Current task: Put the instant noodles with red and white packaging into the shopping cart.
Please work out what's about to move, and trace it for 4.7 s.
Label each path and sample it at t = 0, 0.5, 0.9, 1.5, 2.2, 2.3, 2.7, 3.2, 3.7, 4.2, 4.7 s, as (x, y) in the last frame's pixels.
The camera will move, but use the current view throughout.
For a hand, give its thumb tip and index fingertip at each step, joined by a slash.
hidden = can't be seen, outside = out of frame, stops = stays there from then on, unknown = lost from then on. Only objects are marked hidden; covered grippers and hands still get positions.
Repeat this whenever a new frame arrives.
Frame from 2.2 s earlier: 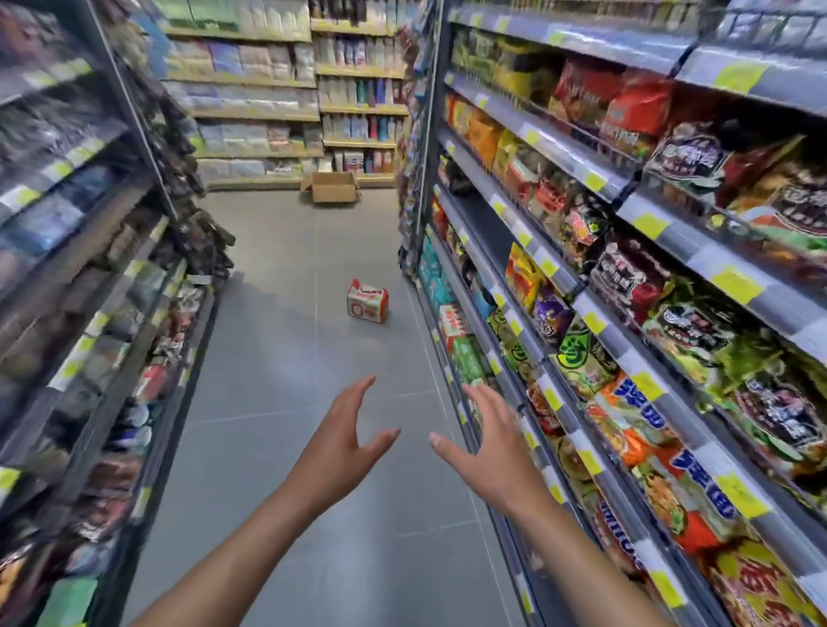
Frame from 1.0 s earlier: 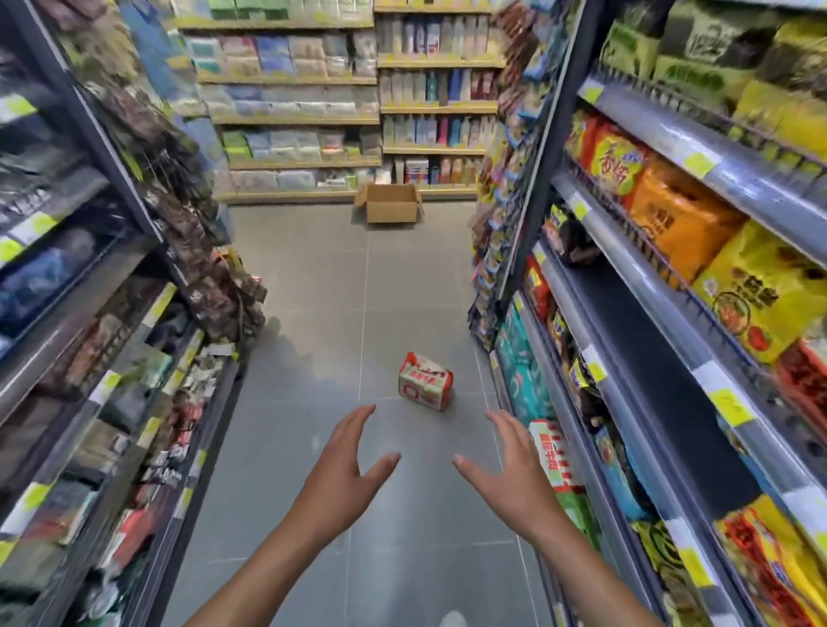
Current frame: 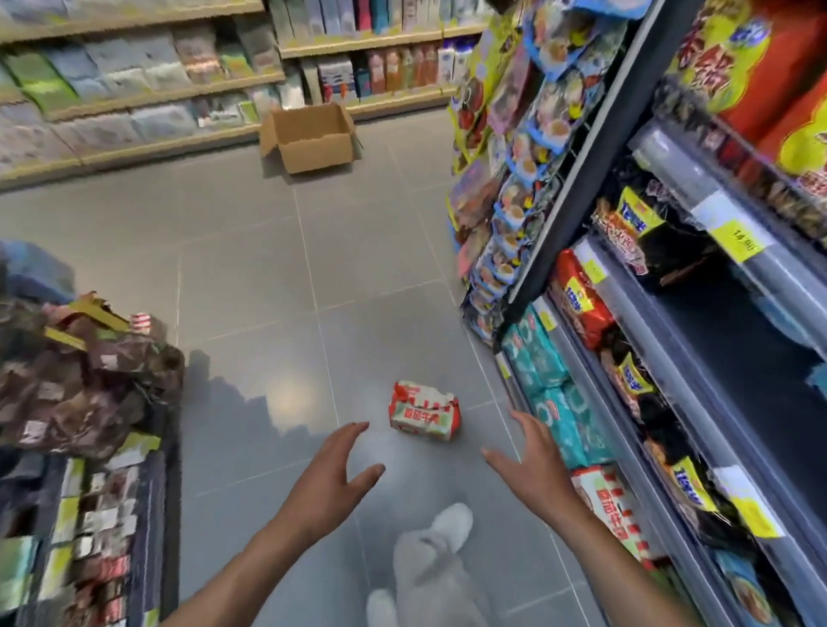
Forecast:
red and white instant noodle pack: (424, 411) (424, 411) (424, 411) (424, 410) (415, 361) (419, 345) (470, 305) (536, 365) outside outside hidden
left hand: (380, 464)/(365, 421) (391, 378)/(385, 373) (382, 387)/(386, 384) (404, 395)/(406, 397) (387, 335)/(393, 343) (383, 314)/(389, 327) (399, 263)/(409, 289) (478, 276)/(483, 305) (626, 505)/(592, 541) outside unknown
right hand: (483, 453)/(507, 415) (463, 395)/(476, 396) (462, 398)/(461, 405) (456, 401)/(441, 405) (463, 354)/(442, 356) (481, 344)/(456, 350) (550, 336)/(526, 327) (590, 454)/(573, 423) outside unknown

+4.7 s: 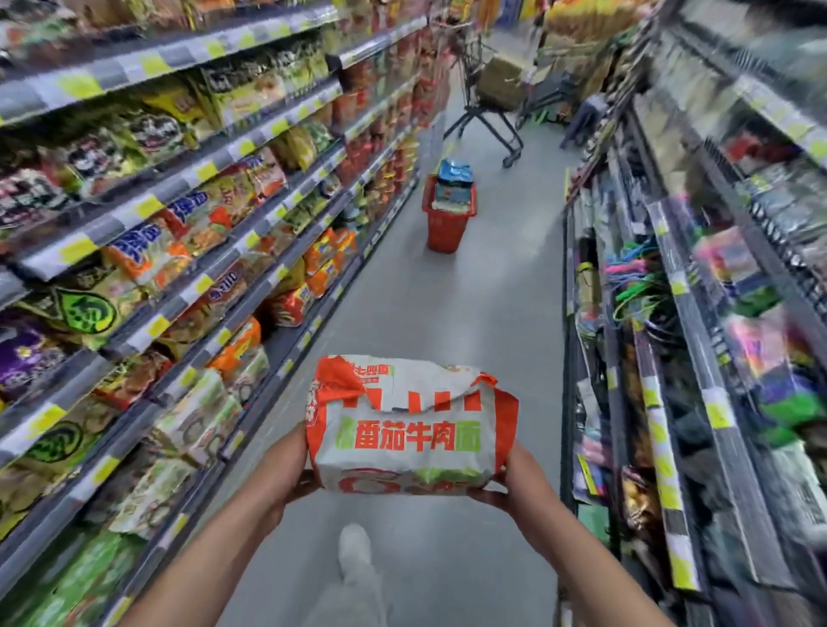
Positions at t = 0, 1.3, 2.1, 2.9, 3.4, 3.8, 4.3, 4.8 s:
red and white instant noodle pack: (410, 425) (482, 168) (477, 136) (468, 146) (462, 178) (457, 185) stops
left hand: (326, 414)/(345, 430) (450, 158)/(457, 167) (450, 133)/(456, 136) (449, 138)/(450, 147) (441, 178)/(442, 182) stops
right hand: (487, 433)/(465, 436) (514, 173)/(503, 175) (499, 139)/(491, 141) (484, 153)/(479, 154) (472, 176)/(470, 186) stops

